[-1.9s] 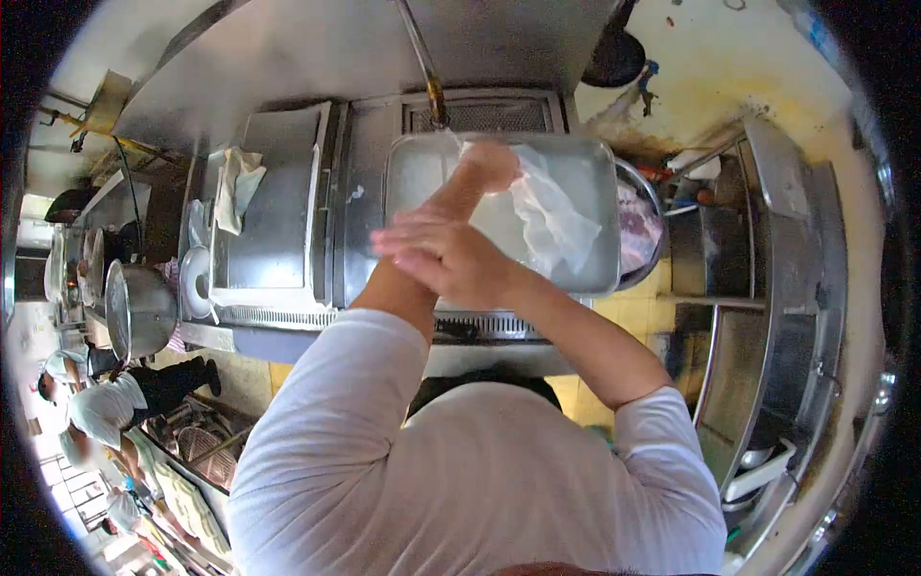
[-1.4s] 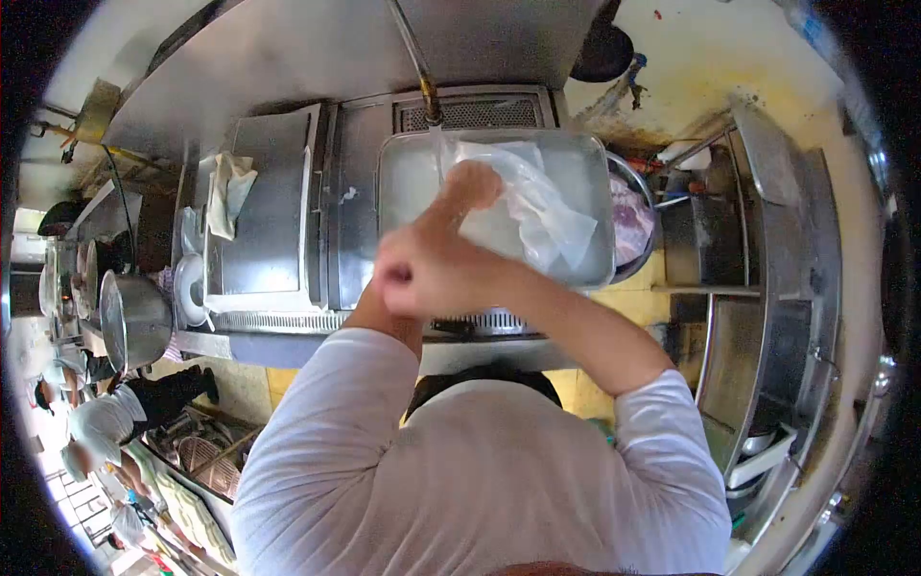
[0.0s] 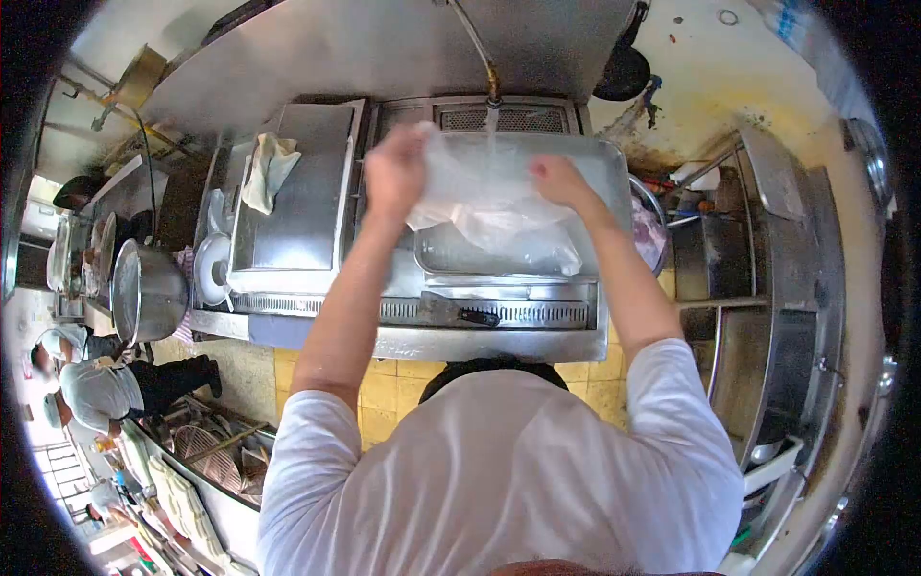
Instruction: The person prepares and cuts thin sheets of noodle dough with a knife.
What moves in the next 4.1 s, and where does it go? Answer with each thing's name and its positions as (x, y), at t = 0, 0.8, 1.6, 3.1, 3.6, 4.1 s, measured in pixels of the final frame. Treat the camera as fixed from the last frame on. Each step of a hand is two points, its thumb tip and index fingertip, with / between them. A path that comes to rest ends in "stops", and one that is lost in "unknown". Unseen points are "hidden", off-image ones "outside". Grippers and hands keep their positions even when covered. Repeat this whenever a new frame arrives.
thin white cloth: (486, 190) (469, 202) (452, 195) (470, 199) (473, 202) (478, 216)
left hand: (417, 138)/(422, 131) (379, 139)/(384, 131) (351, 117)/(353, 119) (458, 124)/(460, 123) (471, 137)/(473, 132) (476, 186)/(466, 162)
right hand: (537, 178)/(532, 174) (551, 186)/(544, 181) (558, 198)/(553, 194) (501, 176)/(495, 176) (497, 186)/(492, 192) (499, 176)/(499, 171)

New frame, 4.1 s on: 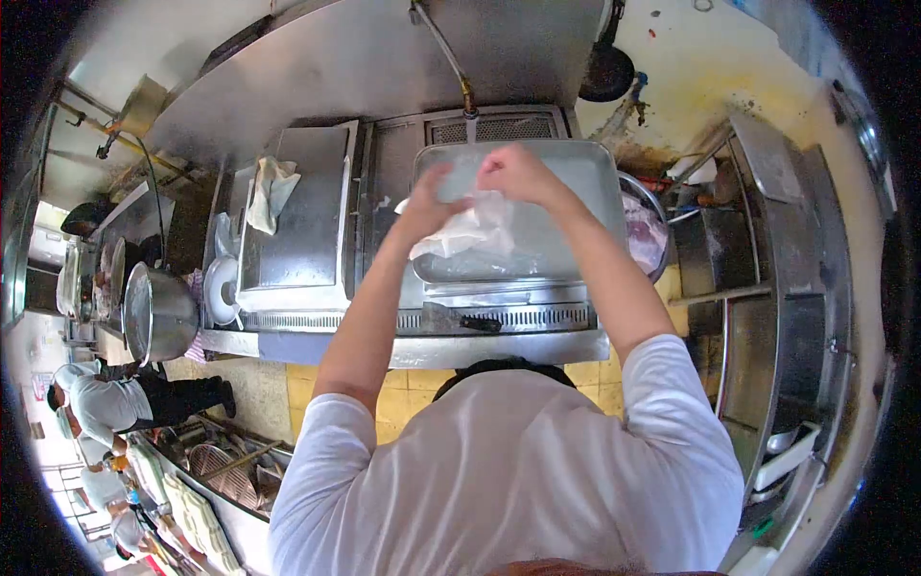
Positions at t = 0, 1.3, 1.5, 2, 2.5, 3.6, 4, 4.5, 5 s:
thin white cloth: (472, 225) (489, 223) (445, 196) (458, 206) (520, 202) stops
swivel faucet spout: (450, 53) (450, 53) (450, 53) (450, 53) (450, 53) (442, 42) (490, 15) (509, 13) (509, 13)
left hand: (465, 195)/(454, 173) (459, 161)/(462, 158) (362, 122)/(361, 123) (386, 127)/(384, 132) (497, 185)/(489, 213) (511, 148)/(509, 136) (494, 171)/(489, 165) (474, 227)/(471, 225) (431, 292)/(429, 287)
right hand: (485, 183)/(485, 179) (488, 178)/(477, 170) (537, 199)/(532, 198) (536, 193)/(536, 193) (536, 117)/(539, 122) (455, 101)/(448, 72) (548, 74)/(550, 43) (531, 271)/(533, 269) (539, 259)/(542, 256)

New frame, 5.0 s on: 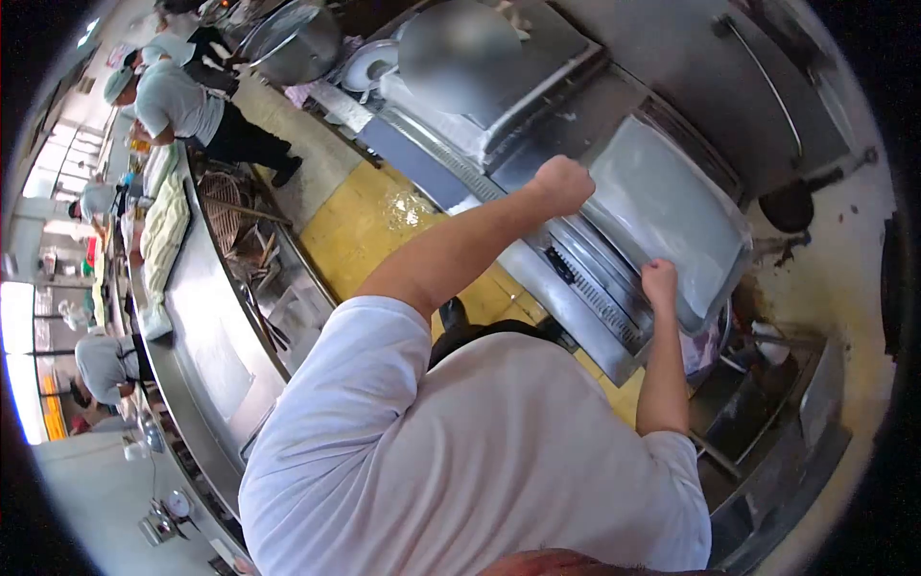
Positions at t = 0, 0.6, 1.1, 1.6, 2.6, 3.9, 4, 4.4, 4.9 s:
thin noodle sheet: (219, 357) (219, 357) (219, 357) (219, 357) (219, 357) (240, 366) (238, 367) (230, 370) (241, 363)
left hand: (570, 200)/(569, 196) (319, 298)/(323, 291) (303, 327)/(304, 321) (320, 351)/(318, 356) (227, 429)/(235, 432) (223, 421)/(230, 422) (221, 417)/(227, 421) stops
right hand: (648, 265)/(650, 266) (553, 216)/(572, 207) (334, 204)/(336, 187) (295, 200)/(297, 193) (244, 251)/(245, 245) (185, 258)/(187, 255) (177, 289)/(179, 286) (193, 391)/(195, 394) (200, 372)/(206, 373)

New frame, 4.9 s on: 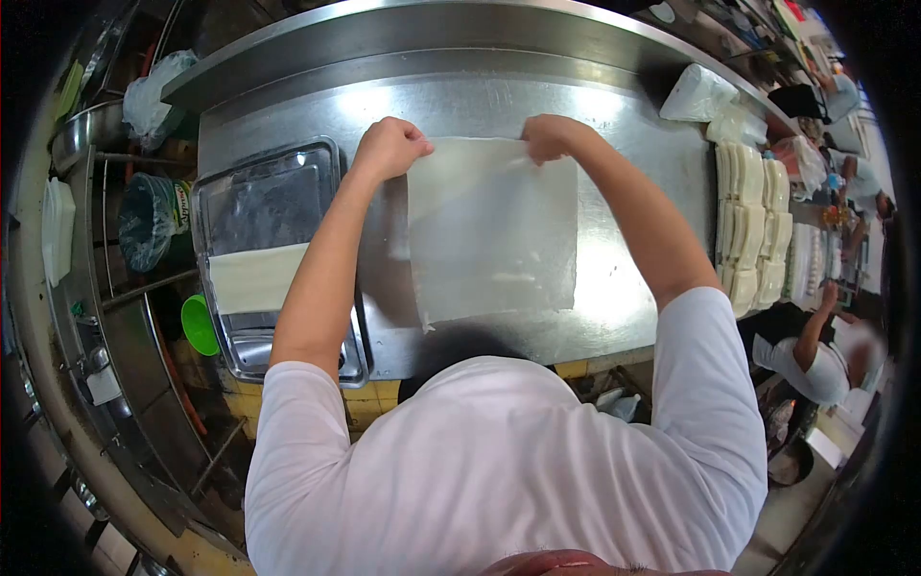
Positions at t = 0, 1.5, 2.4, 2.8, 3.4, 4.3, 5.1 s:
thin noodle sheet: (492, 228) (491, 246) (498, 245) (491, 253) (494, 249) (500, 310) (501, 315)
left hand: (428, 149)/(417, 144) (391, 289)/(391, 282) (433, 226)/(422, 213) (432, 230)/(427, 223) (434, 228)/(427, 218) (423, 356)/(423, 342) (428, 313)/(418, 298)
right hand: (542, 158)/(534, 154) (558, 228)/(584, 201) (559, 220)/(585, 201) (484, 218)/(474, 207) (576, 223)/(569, 217) (581, 333)/(576, 322) (440, 311)/(438, 297)

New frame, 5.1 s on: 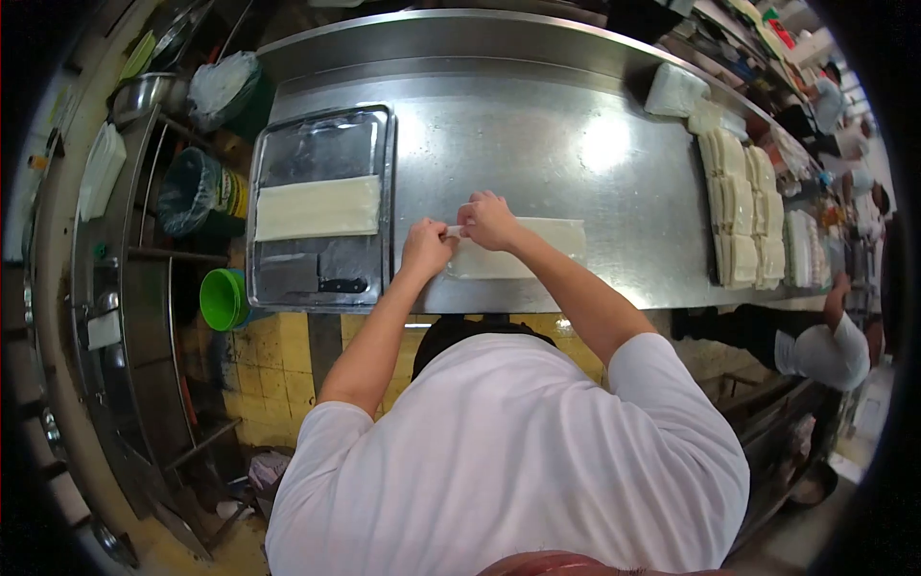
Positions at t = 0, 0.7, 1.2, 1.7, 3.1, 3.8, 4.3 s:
thin noodle sheet: (518, 249) (524, 245) (644, 255) (561, 237) (317, 205) stops
left hand: (453, 236)/(445, 225) (480, 219)/(466, 224) (689, 230)/(675, 224) (595, 186)/(572, 191) (251, 189)/(254, 195) (259, 220)/(251, 214) (233, 277)/(223, 272)
right hand: (465, 232)/(463, 222) (592, 305)/(592, 297) (609, 299)/(609, 291) (623, 281)/(609, 265) (350, 189)/(352, 185) (366, 211)/(375, 197) (332, 289)/(327, 277)

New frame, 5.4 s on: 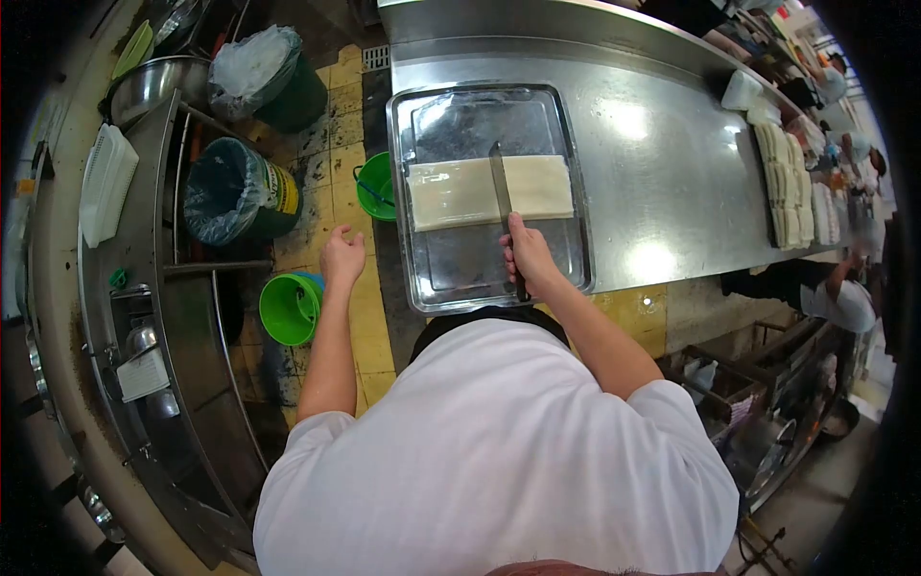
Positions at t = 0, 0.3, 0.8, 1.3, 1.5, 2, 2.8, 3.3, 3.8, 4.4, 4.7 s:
black-handled cleaver: (504, 202) (501, 202) (501, 206) (502, 204) (506, 194) (491, 266) stops
folded noodle sheet half: hidden hidden hidden (534, 186) (534, 186) (534, 186) (535, 185) (538, 188) (551, 226) (601, 295) (614, 301)
left hand: (360, 235)/(347, 228) (364, 219)/(352, 213) (503, 156)/(494, 140) (502, 151)/(495, 140) (467, 139)/(456, 126) (376, 222)/(371, 217) (404, 237)/(397, 241) (406, 237)/(399, 243) (433, 171)/(421, 155) (463, 181)/(450, 169) (468, 182)/(450, 177)
right hand: (514, 213)/(502, 244) (509, 214)/(499, 244) (508, 219)/(496, 248) (507, 213)/(497, 243) (515, 196)/(513, 223) (526, 283)/(523, 262) (523, 184)/(528, 170) (539, 188)/(522, 186) (568, 229)/(551, 214) (615, 307)/(606, 285) (629, 313)/(620, 289)

